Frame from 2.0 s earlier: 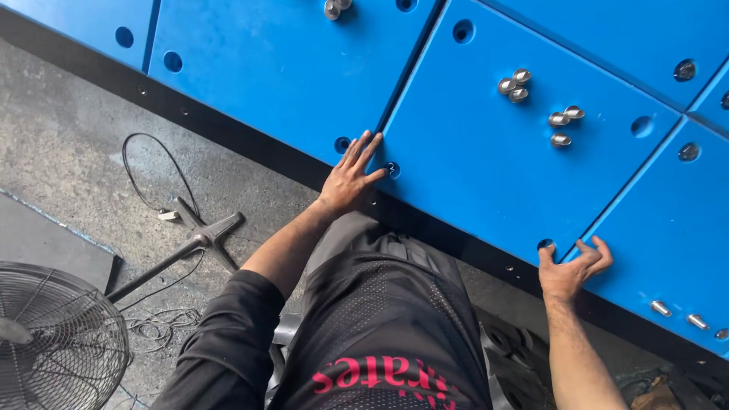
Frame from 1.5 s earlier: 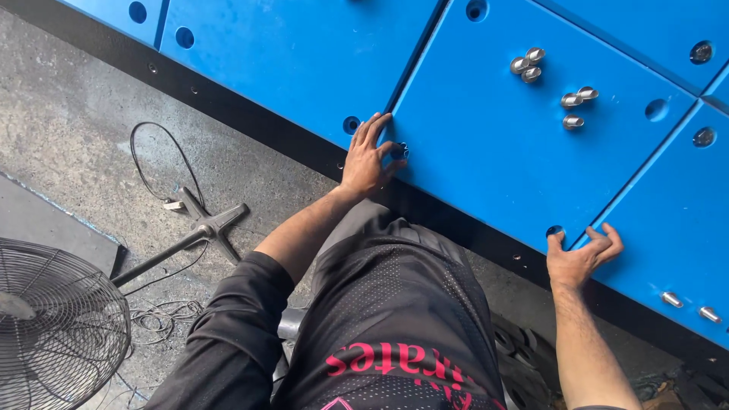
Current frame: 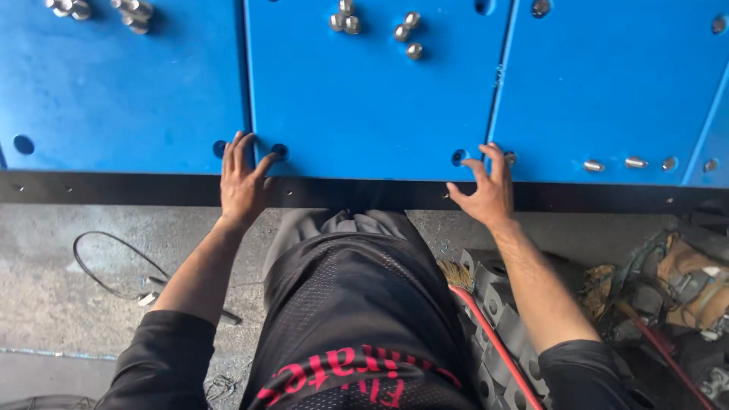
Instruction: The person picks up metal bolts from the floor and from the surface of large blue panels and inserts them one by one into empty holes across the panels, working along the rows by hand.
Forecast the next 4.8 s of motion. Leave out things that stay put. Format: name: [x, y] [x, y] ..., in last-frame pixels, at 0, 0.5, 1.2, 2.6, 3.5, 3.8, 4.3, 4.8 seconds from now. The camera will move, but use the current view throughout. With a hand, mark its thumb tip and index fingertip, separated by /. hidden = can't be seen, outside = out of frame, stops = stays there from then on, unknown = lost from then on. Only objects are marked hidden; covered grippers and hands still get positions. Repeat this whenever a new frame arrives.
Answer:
steel bolt: [338, 22] [338, 22] [338, 22] [338, 22] [270, 27] [275, 31] [263, 30] [267, 8]
steel bolt: [415, 51] [415, 51] [415, 51] [415, 51] [483, 19] [478, 13] [477, 18] [475, 18]
left hand: [276, 181]/[278, 155] [284, 181]/[287, 157] [286, 183]/[290, 160] [305, 91]/[293, 79] [278, 27]/[271, 26] [284, 31]/[276, 30] [272, 32]/[263, 27] [260, 14]/outside
right hand: [455, 182]/[470, 161] [456, 181]/[467, 165] [459, 187]/[469, 169] [415, 102]/[428, 80] [483, 34]/[485, 12] [478, 32]/[480, 12] [472, 26]/[497, 20] [475, 31]/[496, 18]

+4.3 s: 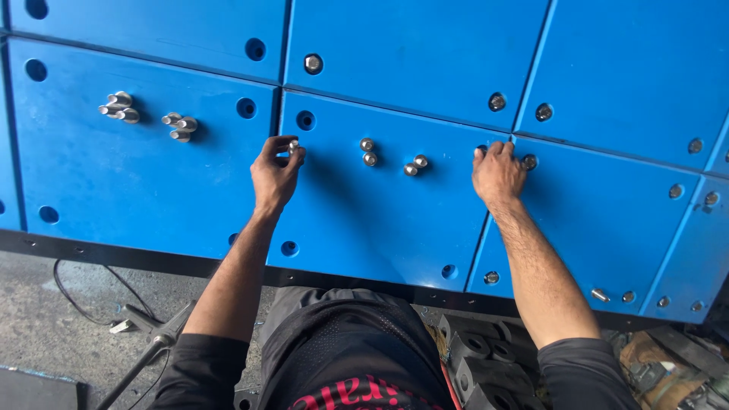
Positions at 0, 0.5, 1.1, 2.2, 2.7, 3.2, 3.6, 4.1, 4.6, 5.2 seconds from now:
steel bolt: [294, 147] [299, 124] hidden [303, 124] hidden hidden hidden [299, 128] [301, 125] [303, 122]
left hand: [302, 149]/[294, 140] [292, 125]/[292, 112] [306, 124]/[302, 122] [304, 125]/[301, 121] [303, 123]/[301, 119] [301, 125]/[309, 123] [304, 123]/[302, 117] [301, 132]/[305, 120] [306, 124]/[302, 119] [305, 124]/[302, 113]

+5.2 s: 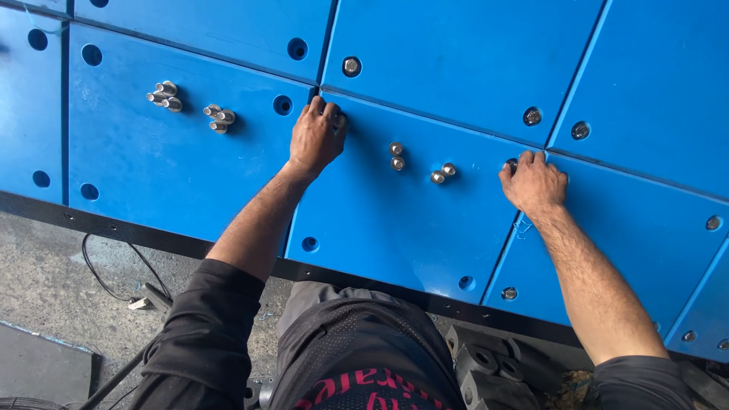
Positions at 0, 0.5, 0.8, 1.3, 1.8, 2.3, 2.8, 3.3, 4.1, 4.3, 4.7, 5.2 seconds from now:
steel bolt: [339, 121] hidden hidden hidden hidden hidden [332, 108] stops
steel bolt: [449, 170] [449, 170] [449, 170] [446, 166] [475, 200] [486, 272] [476, 285] [473, 279] hidden hidden hidden hidden
steel bolt: [398, 163] [398, 163] [398, 163] [398, 163] [398, 163] [398, 163] [398, 163] [398, 163] [375, 194] [312, 240] [297, 250] [307, 244]
left hand: [339, 123]/[337, 112] [332, 123]/[339, 115] [343, 126]/[345, 109] [338, 122]/[337, 112] [337, 122]/[337, 115] [342, 115]/[340, 114] [357, 165]/[357, 153] [362, 207]/[360, 198] [381, 196]/[372, 188] [320, 239]/[311, 232] [296, 255]/[293, 243] [310, 250]/[308, 241]
right hand: [511, 167]/[529, 167] [510, 167]/[525, 169] [506, 169]/[523, 164] [444, 179]/[447, 162] [471, 201]/[479, 200] [481, 278]/[484, 271] [469, 286]/[477, 278] [467, 279]/[477, 276] [469, 272]/[482, 281] [467, 274]/[478, 282] [467, 271]/[480, 280] [457, 272]/[470, 278]

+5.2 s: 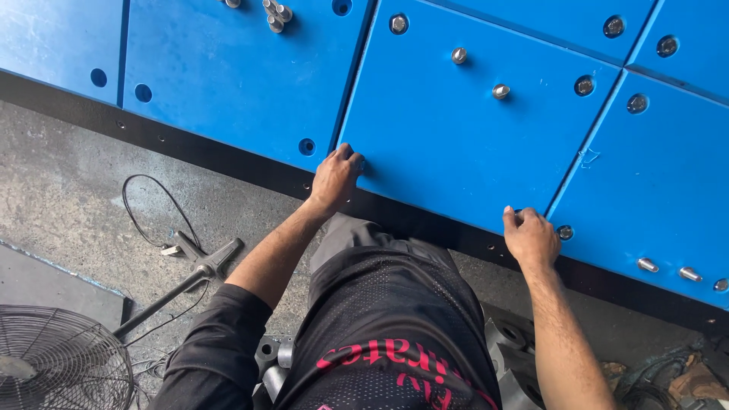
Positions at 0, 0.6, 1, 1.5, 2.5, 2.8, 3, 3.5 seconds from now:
steel bolt: [501, 91] [488, 95] hidden hidden [468, 215] stops
steel bolt: [459, 55] [459, 55] [444, 66] [420, 188] [429, 203] stops
left hand: [361, 171]/[360, 161] [349, 171]/[346, 166] [347, 170]/[346, 166] [347, 168]/[347, 162] [343, 168]/[353, 158] [346, 168]/[354, 158] [350, 170]/[353, 159] [342, 172]/[351, 166]
right hand: [507, 212]/[519, 223] [476, 104]/[492, 83] [441, 75]/[444, 62] [428, 194]/[428, 186] [477, 220]/[492, 199] [469, 220]/[482, 203] [448, 218]/[458, 205] [394, 207]/[399, 201]

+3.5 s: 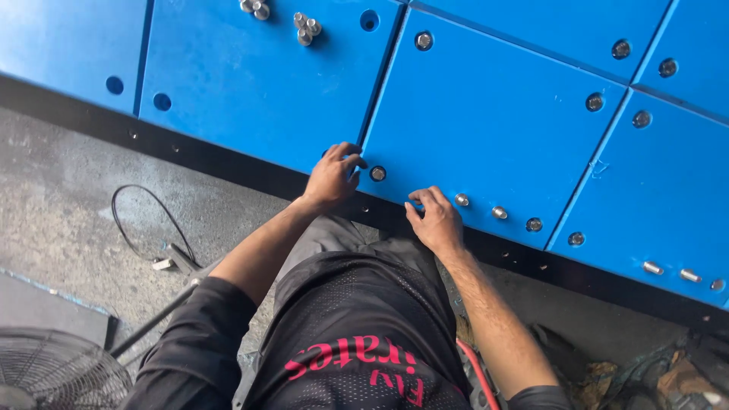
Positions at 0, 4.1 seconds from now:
right hand: [406, 205]/[412, 199] [341, 337]/[331, 338]

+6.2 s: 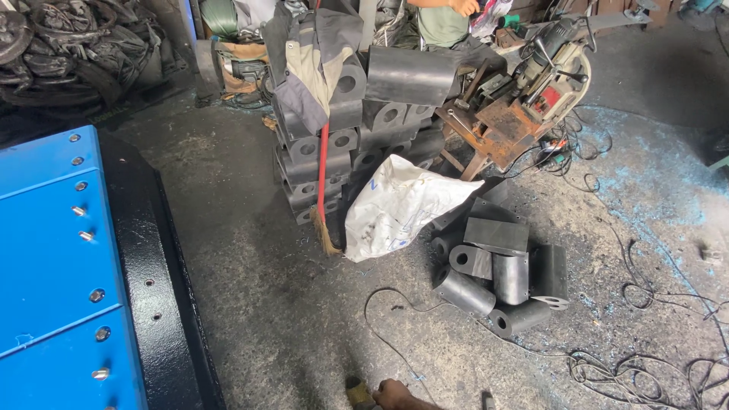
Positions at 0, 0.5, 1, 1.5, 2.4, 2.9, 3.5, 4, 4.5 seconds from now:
right hand: [374, 395]/[380, 394] [308, 377]/[312, 368] outside/[262, 408] outside [206, 403]/[198, 382] [215, 388]/[206, 364] [214, 393]/[214, 364] [214, 394]/[213, 366] [206, 395]/[204, 372]

